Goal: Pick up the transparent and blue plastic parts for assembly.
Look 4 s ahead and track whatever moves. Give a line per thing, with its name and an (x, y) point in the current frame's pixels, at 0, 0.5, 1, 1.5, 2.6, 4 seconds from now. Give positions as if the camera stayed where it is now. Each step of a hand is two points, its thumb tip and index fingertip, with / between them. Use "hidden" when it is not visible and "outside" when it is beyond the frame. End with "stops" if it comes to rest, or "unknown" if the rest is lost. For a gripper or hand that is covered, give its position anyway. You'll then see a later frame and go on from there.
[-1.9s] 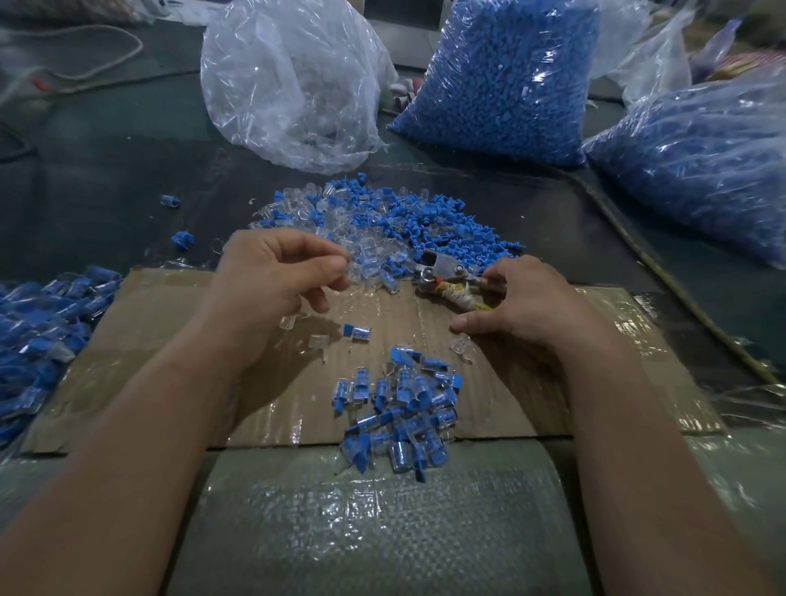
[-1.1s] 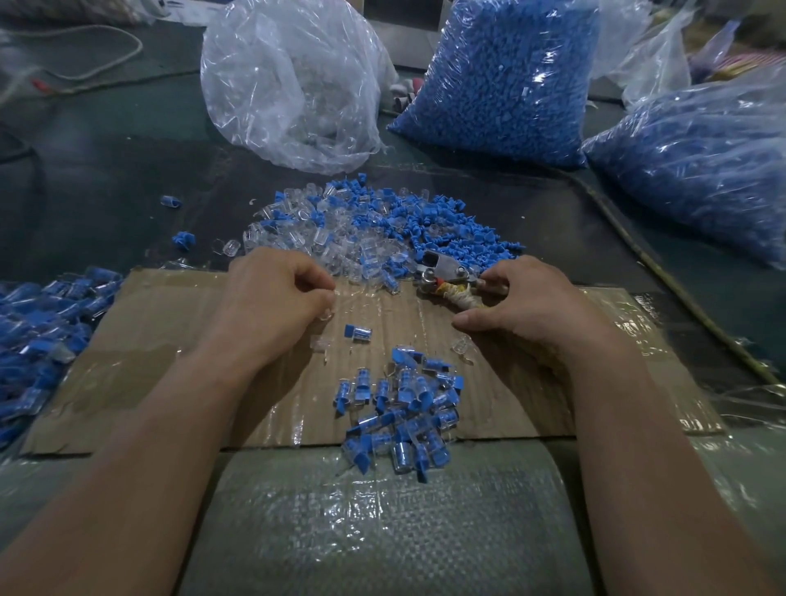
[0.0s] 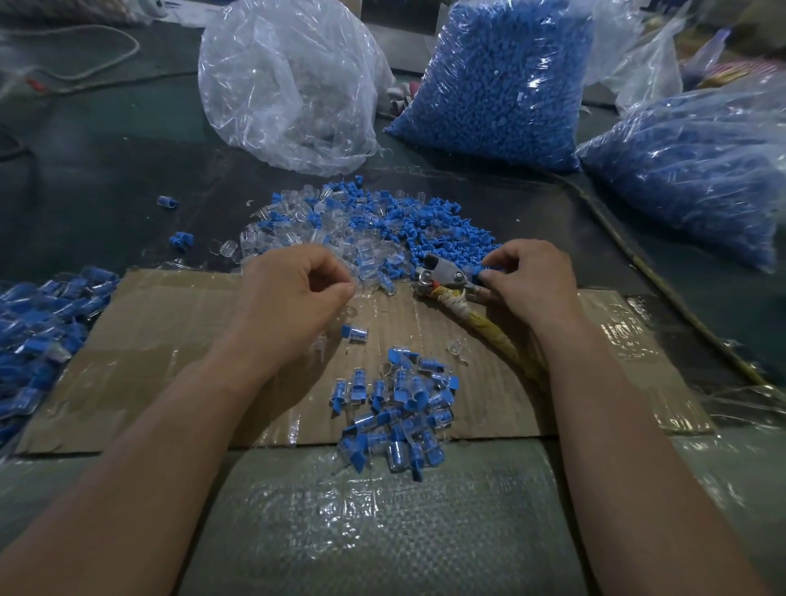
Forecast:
transparent plastic shell: (352, 284) (350, 276) (352, 268) (364, 282) (369, 283) (362, 280)
small blue plastic insert: (484, 267) (470, 243) (408, 251) (375, 280) stops
left hand: (353, 283)/(355, 287) (344, 286)/(351, 268) (346, 274)/(351, 268) (367, 289)/(364, 275) (380, 288)/(379, 281) (368, 284)/(364, 280)
right hand: (479, 264)/(480, 257) (465, 247)/(468, 238) (411, 254)/(394, 239) (369, 289)/(374, 281) (362, 299)/(369, 273) (435, 267)/(444, 242)

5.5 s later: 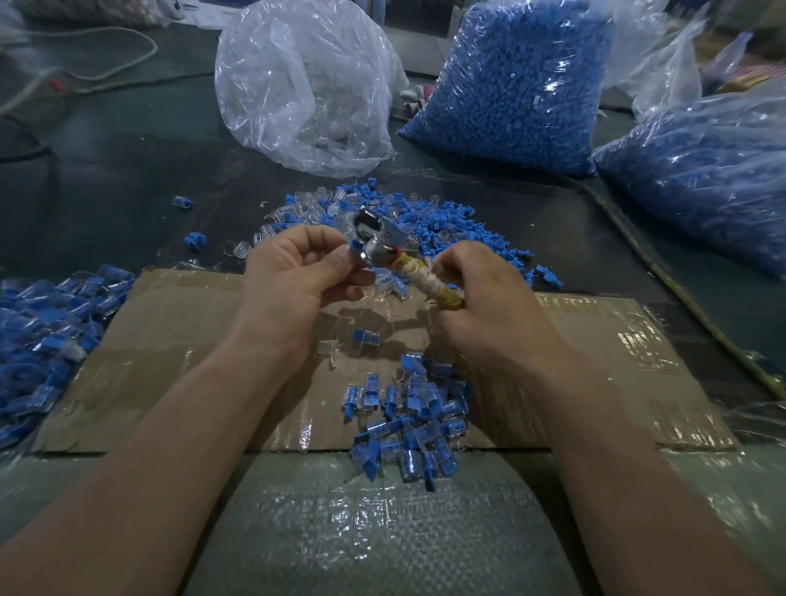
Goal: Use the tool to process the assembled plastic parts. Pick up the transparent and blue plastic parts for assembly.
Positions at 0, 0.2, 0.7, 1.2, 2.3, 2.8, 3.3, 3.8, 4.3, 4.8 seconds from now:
pliers with taped handle: (424, 273) (422, 273) (423, 276) (423, 280) (437, 299) (437, 306) stops
transparent plastic shell: (352, 252) (351, 250) (350, 249) (351, 254) (353, 252) (422, 345) hidden hidden hidden hidden
small blue plastic insert: (356, 246) (353, 244) (351, 241) (354, 248) (358, 246) (420, 354) hidden hidden hidden hidden
left hand: (359, 254)/(355, 245) (357, 251)/(351, 242) (356, 247)/(351, 241) (352, 255)/(354, 249) (352, 255)/(350, 246) (419, 352)/(425, 343) (423, 340)/(435, 337) (380, 313)/(378, 297) (403, 335)/(400, 339) (364, 294)/(381, 248)
right hand: (429, 302)/(431, 276) (424, 306)/(428, 279) (420, 310)/(425, 280) (418, 314)/(422, 291) (417, 339)/(443, 303) (422, 336)/(438, 287) (427, 302)/(437, 271) (440, 287)/(453, 267) (477, 262)/(480, 265) (507, 248)/(505, 250)

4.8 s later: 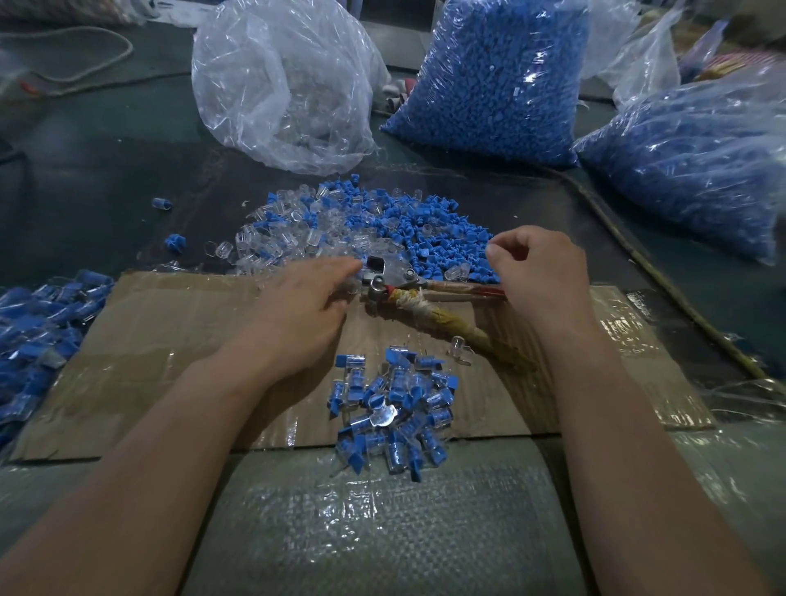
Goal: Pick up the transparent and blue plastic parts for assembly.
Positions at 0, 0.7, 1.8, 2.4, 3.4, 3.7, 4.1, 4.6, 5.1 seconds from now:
transparent plastic shell: hidden (337, 264) (363, 273) (369, 273) (369, 288) stops
small blue plastic insert: hidden (480, 266) (437, 234) (383, 261) (375, 276) stops
left hand: (347, 291)/(363, 244) (337, 264)/(340, 254) (360, 288)/(364, 270) (377, 294)/(378, 266) (379, 294)/(374, 275) (387, 294)/(380, 279) (373, 286)/(381, 283) (374, 288)/(383, 277) (376, 290)/(375, 279)
right hand: (488, 240)/(486, 241) (479, 267)/(477, 253) (440, 244)/(429, 222) (380, 271)/(381, 257) (372, 294)/(377, 268) (376, 297)/(370, 272) (373, 289)/(376, 270) (371, 292)/(373, 272) (367, 297)/(373, 275)

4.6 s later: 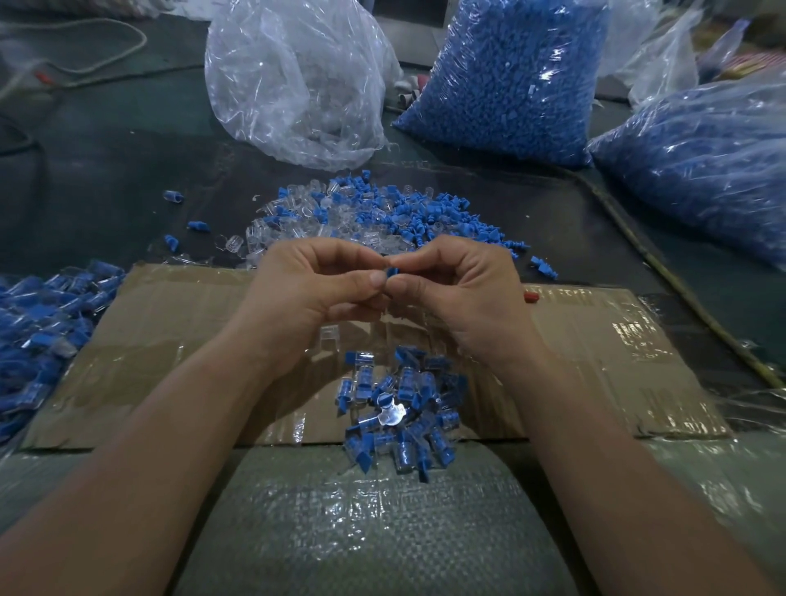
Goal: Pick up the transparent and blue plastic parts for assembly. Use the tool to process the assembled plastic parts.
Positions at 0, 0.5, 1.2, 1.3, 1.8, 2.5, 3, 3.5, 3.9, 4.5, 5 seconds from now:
pliers with taped handle: (431, 297) (431, 297) (431, 297) (431, 297) (431, 297) (431, 297) (430, 298) (437, 282) (437, 251) (425, 265) (422, 270)
transparent plastic shell: (383, 276) (382, 280) (378, 286) (378, 287) (383, 282) (372, 273) (369, 268) (355, 257) (348, 247) stops
small blue plastic insert: (392, 272) (389, 275) (385, 286) (386, 287) (390, 281) (380, 271) (375, 265) (358, 251) (351, 240) stops
left hand: (386, 286)/(395, 275) (388, 288)/(387, 277) (379, 298)/(383, 294) (378, 299)/(380, 291) (385, 296)/(390, 290) (375, 280)/(372, 274) (368, 279)/(368, 271) (356, 266)/(355, 257) (351, 251)/(350, 243) stops
right hand: (382, 290)/(385, 270) (378, 295)/(385, 273) (380, 299)/(377, 250) (381, 299)/(377, 252) (386, 292)/(385, 243) (425, 278)/(441, 231) (435, 341)/(448, 271) (453, 301)/(456, 281) (456, 283)/(448, 246) (427, 295)/(433, 265) (436, 302)/(432, 284)

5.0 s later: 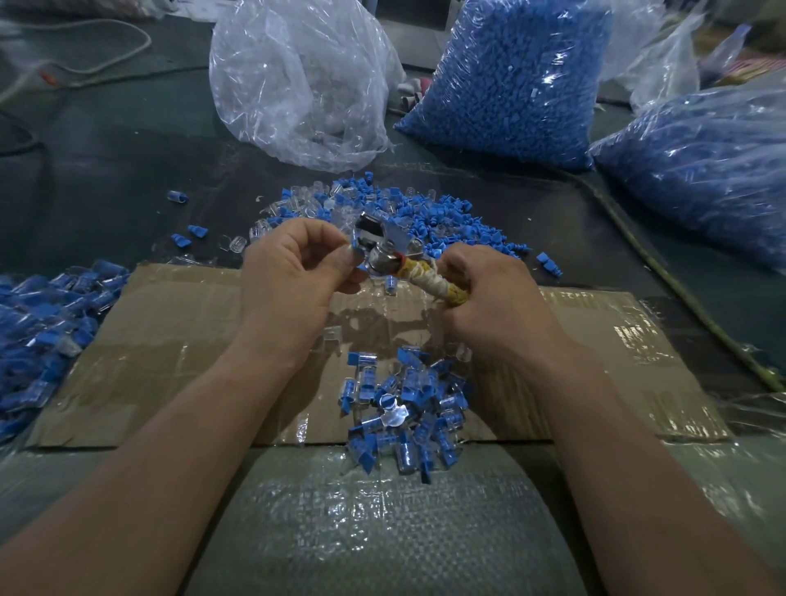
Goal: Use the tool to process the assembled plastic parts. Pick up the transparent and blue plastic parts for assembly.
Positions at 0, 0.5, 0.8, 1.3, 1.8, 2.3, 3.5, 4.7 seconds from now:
pliers with taped handle: (425, 272) (431, 268) (462, 258) (456, 285) (452, 295) stops
transparent plastic shell: (356, 251) (354, 247) (374, 268) hidden hidden hidden hidden hidden
small blue plastic insert: (359, 246) (356, 240) (382, 271) hidden hidden hidden hidden hidden
transparent plastic shell: hidden hidden hidden hidden hidden (352, 322) (376, 272) (385, 287)
small blue plastic insert: hidden hidden hidden hidden hidden hidden (501, 275) (389, 277)
left hand: (355, 249)/(355, 245) (352, 248)/(351, 244) (371, 277)/(377, 271) (411, 351)/(414, 341) (337, 290)/(342, 268) (358, 328)/(366, 318) (374, 290)/(378, 263) (388, 303)/(393, 270)
right hand: (439, 304)/(435, 286) (437, 299)/(433, 276) (450, 289)/(478, 265) (434, 316)/(476, 278) (433, 336)/(474, 290) (446, 276)/(474, 301) (496, 270)/(492, 271) (385, 276)/(400, 275)

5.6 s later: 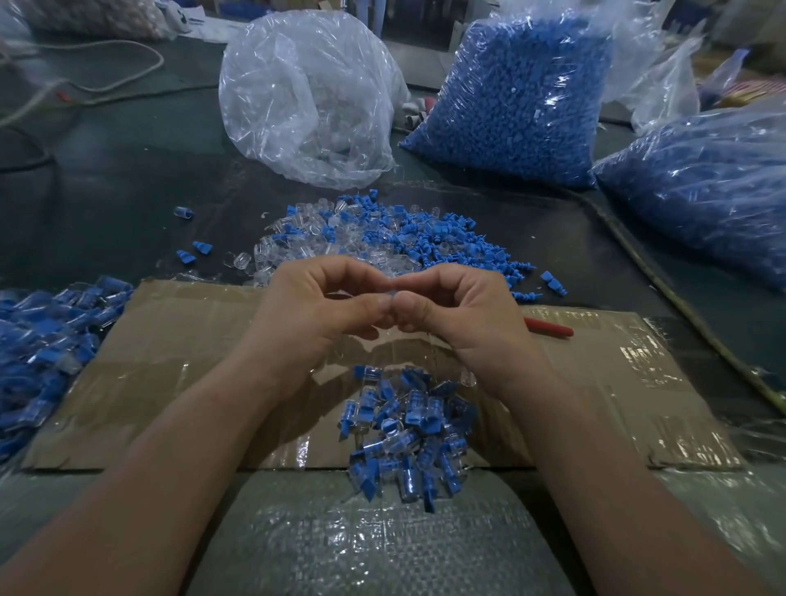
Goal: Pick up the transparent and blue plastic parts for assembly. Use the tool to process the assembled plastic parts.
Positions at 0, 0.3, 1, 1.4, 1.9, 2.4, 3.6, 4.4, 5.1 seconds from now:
pliers with taped handle: (456, 320) (456, 320) (456, 320) (456, 320) (456, 320) (456, 319) (433, 292) stops
transparent plastic shell: (387, 304) (383, 304) (386, 302) (387, 306) (386, 301) (377, 294) (359, 268) (365, 274) (362, 261)
small blue plastic insert: (392, 294) (390, 297) (394, 299) (396, 305) (393, 299) (384, 291) (363, 262) (368, 267) (363, 253)
left hand: (397, 309)/(399, 295) (398, 312)/(389, 305) (380, 323)/(386, 304) (391, 318)/(397, 307) (388, 311)/(387, 306) (378, 301)/(377, 294) (359, 270)/(360, 264) (361, 274)/(364, 270) (365, 267)/(362, 262)
right hand: (395, 308)/(388, 290) (390, 317)/(386, 292) (389, 307)/(395, 258) (387, 311)/(386, 279) (387, 317)/(398, 258) (456, 357)/(473, 300) (430, 321)/(439, 291) (430, 328)/(438, 308) (427, 324)/(426, 309)

